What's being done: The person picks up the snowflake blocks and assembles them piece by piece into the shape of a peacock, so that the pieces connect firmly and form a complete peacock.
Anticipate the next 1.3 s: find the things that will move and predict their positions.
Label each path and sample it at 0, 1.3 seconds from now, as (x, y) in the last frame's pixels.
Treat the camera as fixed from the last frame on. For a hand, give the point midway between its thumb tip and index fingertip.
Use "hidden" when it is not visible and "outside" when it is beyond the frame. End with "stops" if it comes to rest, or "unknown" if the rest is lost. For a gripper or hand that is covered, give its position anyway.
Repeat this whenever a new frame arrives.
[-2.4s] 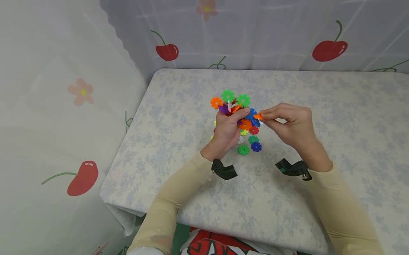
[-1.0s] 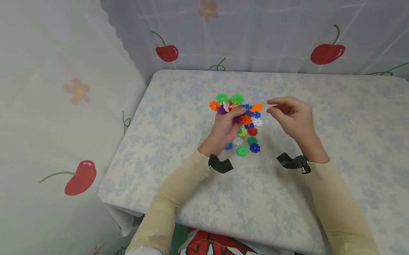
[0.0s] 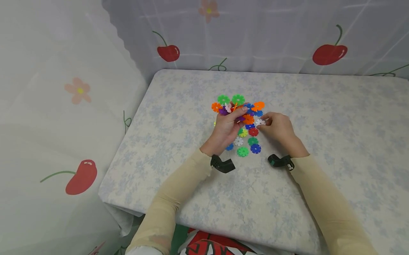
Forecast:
multicolored snowflake block peacock assembly: (235, 111) (242, 115)
light blue snowflake block: (258, 113) (266, 124)
orange snowflake block: (259, 106) (269, 116)
white snowflake block: (259, 122) (268, 109)
left hand: (245, 106) (254, 112)
right hand: (262, 123) (274, 108)

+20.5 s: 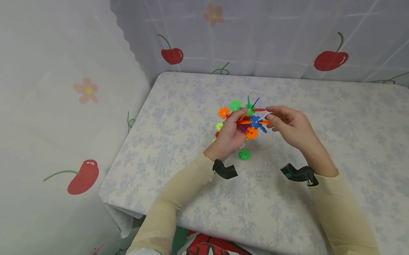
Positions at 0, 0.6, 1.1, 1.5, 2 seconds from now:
multicolored snowflake block peacock assembly: (244, 120) (238, 115) (235, 114) (240, 117) (243, 120)
light blue snowflake block: (263, 129) (259, 119) (256, 116) (260, 124) (260, 132)
orange snowflake block: (265, 123) (260, 111) (257, 109) (262, 117) (266, 126)
white snowflake block: (263, 117) (256, 105) (253, 102) (259, 110) (264, 119)
red snowflake block: (260, 110) (250, 101) (246, 99) (253, 105) (260, 112)
dark blue snowflake block: (256, 102) (244, 95) (240, 94) (249, 97) (257, 104)
dark green snowflake block: (249, 100) (236, 95) (232, 94) (242, 96) (250, 101)
dark blue snowflake block: hidden (253, 129) (252, 131) (255, 132) (259, 137)
left hand: (247, 109) (234, 104) (231, 105) (236, 107) (240, 110)
right hand: (269, 113) (265, 122) (254, 136) (254, 134) (259, 138)

